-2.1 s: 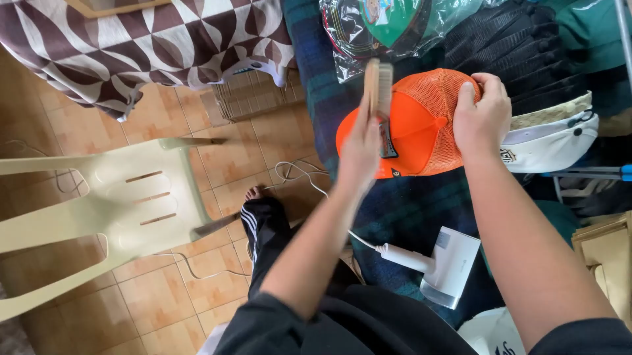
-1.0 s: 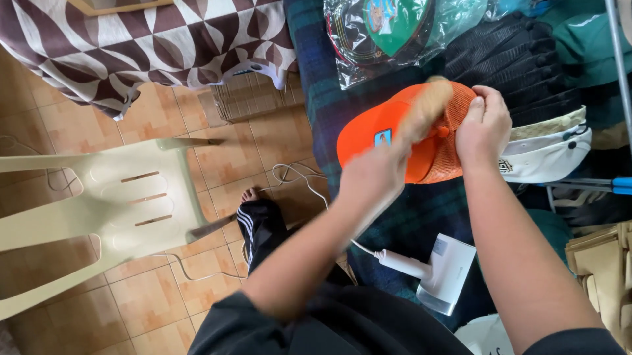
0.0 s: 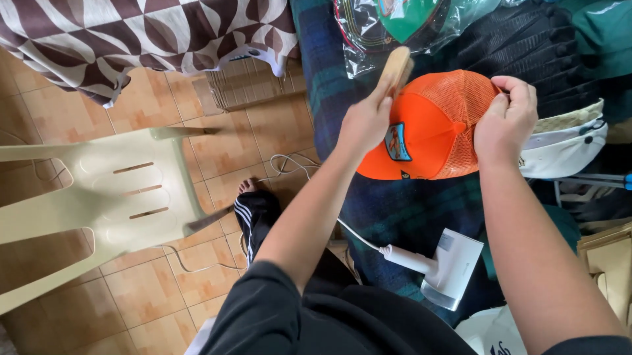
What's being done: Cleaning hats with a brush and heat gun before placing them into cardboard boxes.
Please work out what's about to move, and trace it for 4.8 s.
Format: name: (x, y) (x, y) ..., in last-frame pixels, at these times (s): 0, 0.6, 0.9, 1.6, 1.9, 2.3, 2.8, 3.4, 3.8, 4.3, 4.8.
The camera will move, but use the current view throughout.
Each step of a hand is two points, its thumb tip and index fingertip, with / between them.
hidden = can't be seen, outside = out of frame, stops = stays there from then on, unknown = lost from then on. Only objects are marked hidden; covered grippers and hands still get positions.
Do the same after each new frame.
wooden hand brush: (390, 84) (421, 201) (287, 139) (368, 173) (388, 197) (389, 146) (370, 125) (374, 96) (362, 104) (395, 79) (423, 203)
left hand: (385, 97)/(389, 71) (389, 219)/(399, 206) (287, 162)/(286, 138) (368, 198)/(368, 175) (371, 220)/(376, 210) (391, 175)/(383, 146) (372, 147)/(367, 121) (369, 114)/(370, 89) (359, 117)/(363, 95) (387, 99)/(392, 75) (403, 220)/(422, 206)

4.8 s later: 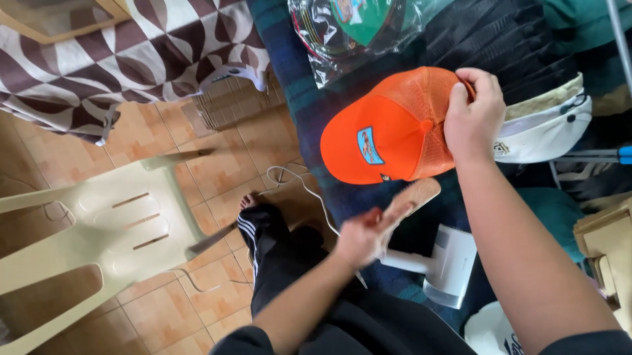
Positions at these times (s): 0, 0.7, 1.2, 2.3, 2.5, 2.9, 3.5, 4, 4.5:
orange mesh trucker cap: (397, 126) (399, 125) (396, 125) (411, 120) (418, 111) (397, 142) (386, 140) (395, 106) (382, 104)
wooden hand brush: (407, 204) (356, 113) (385, 192) (363, 76) (370, 68) (404, 50) (494, 130) (469, 164) (429, 179)
left hand: (390, 223)/(406, 208) (353, 151)/(353, 126) (349, 201)/(385, 199) (344, 108)/(354, 77) (353, 84)/(369, 62) (376, 70)/(402, 41) (468, 132)/(448, 114) (444, 173)/(436, 165) (389, 196)/(383, 189)
right hand: (459, 88)/(455, 78) (461, 84)/(453, 76) (466, 82)/(455, 78) (469, 86)/(465, 79) (489, 91)/(480, 85) (380, 195)/(401, 192) (355, 169)/(354, 170) (347, 167)/(347, 168) (336, 166)/(336, 166)

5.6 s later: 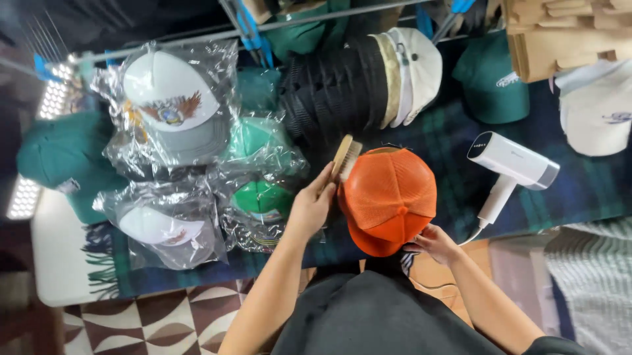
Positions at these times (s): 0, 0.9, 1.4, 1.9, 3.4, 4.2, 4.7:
orange mesh trucker cap: (389, 200) (387, 203) (378, 203) (378, 203) (391, 202) (406, 210) (399, 204)
wooden hand brush: (343, 163) (309, 229) (515, 198) (478, 202) (463, 209) stops
left hand: (334, 185)/(334, 162) (317, 241)/(303, 217) (470, 217)/(467, 210) (446, 229)/(435, 215) (351, 213)/(339, 186) (379, 182)/(370, 159) (358, 168)/(369, 149)
right hand: (407, 235)/(403, 227) (405, 241)/(406, 241) (474, 201)/(467, 199) (471, 205)/(465, 197) (440, 193)/(438, 174) (426, 172)/(426, 146) (427, 161)/(403, 146)

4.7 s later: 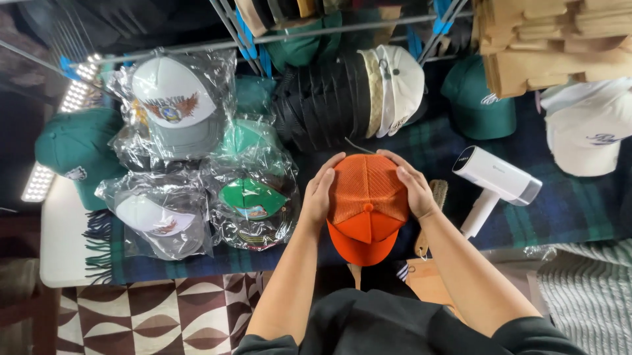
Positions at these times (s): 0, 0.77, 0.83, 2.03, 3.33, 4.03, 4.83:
orange mesh trucker cap: (366, 207) (367, 203) (368, 201) (367, 205) (364, 208) (354, 210) (347, 212)
left hand: (331, 171)/(344, 154) (318, 167)/(332, 161) (315, 162)/(328, 156) (320, 212)/(316, 196) (364, 251)/(312, 196) (366, 245)/(317, 211) (362, 252)/(314, 209)
right hand: (395, 168)/(376, 153) (416, 163)/(412, 153) (420, 159)/(413, 151) (410, 215)/(409, 199) (406, 187)/(402, 165) (341, 144)/(353, 146) (354, 147)/(355, 139)

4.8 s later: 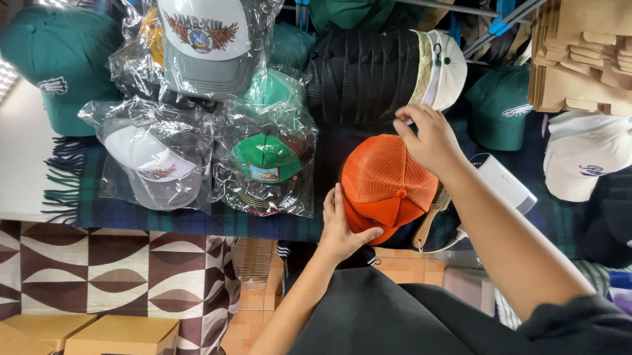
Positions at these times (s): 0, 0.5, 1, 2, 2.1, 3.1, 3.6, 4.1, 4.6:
orange mesh trucker cap: (387, 187) (387, 182) (399, 186) (407, 192) (405, 192) (406, 197) (405, 200) (404, 190) (414, 171)
left hand: (382, 232)/(334, 181) (394, 192)/(347, 161) (396, 191)/(349, 155) (397, 180)/(393, 137) (396, 183)/(393, 136) (406, 154)/(392, 130) (402, 141)/(390, 131) (390, 135)/(395, 132) (368, 140)/(384, 130)
right hand: (395, 124)/(398, 117) (392, 176)/(397, 145) (400, 175)/(397, 145) (398, 190)/(410, 142) (397, 201)/(407, 141) (409, 156)/(409, 132) (412, 156)/(414, 136) (418, 157)/(416, 140) (441, 158)/(420, 139)

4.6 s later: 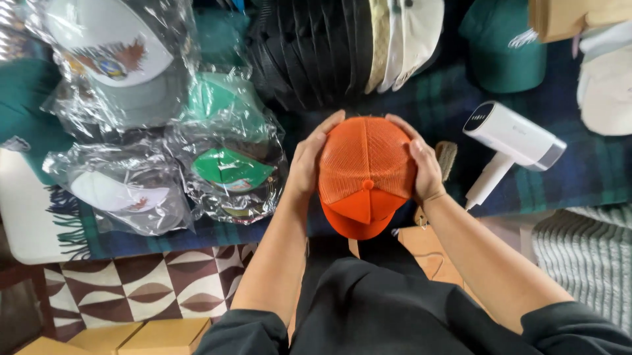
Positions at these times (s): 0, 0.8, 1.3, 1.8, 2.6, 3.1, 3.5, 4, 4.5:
orange mesh trucker cap: (365, 177) (363, 177) (361, 178) (363, 176) (399, 264) (378, 227) (369, 224) (367, 215) (365, 205)
left hand: (323, 135)/(342, 117) (304, 161)/(317, 151) (308, 182)/(306, 165) (318, 193)/(302, 164) (351, 271)/(352, 260) (327, 229)/(327, 222) (320, 214)/(320, 207) (319, 194)/(315, 183) (320, 186)/(311, 180)
right hand: (411, 142)/(387, 119) (425, 165)/(416, 153) (417, 165)/(413, 150) (418, 175)/(420, 148) (444, 253)/(439, 247) (428, 196)/(425, 194) (418, 193)/(415, 190) (412, 179)/(408, 172) (419, 174)/(416, 168)

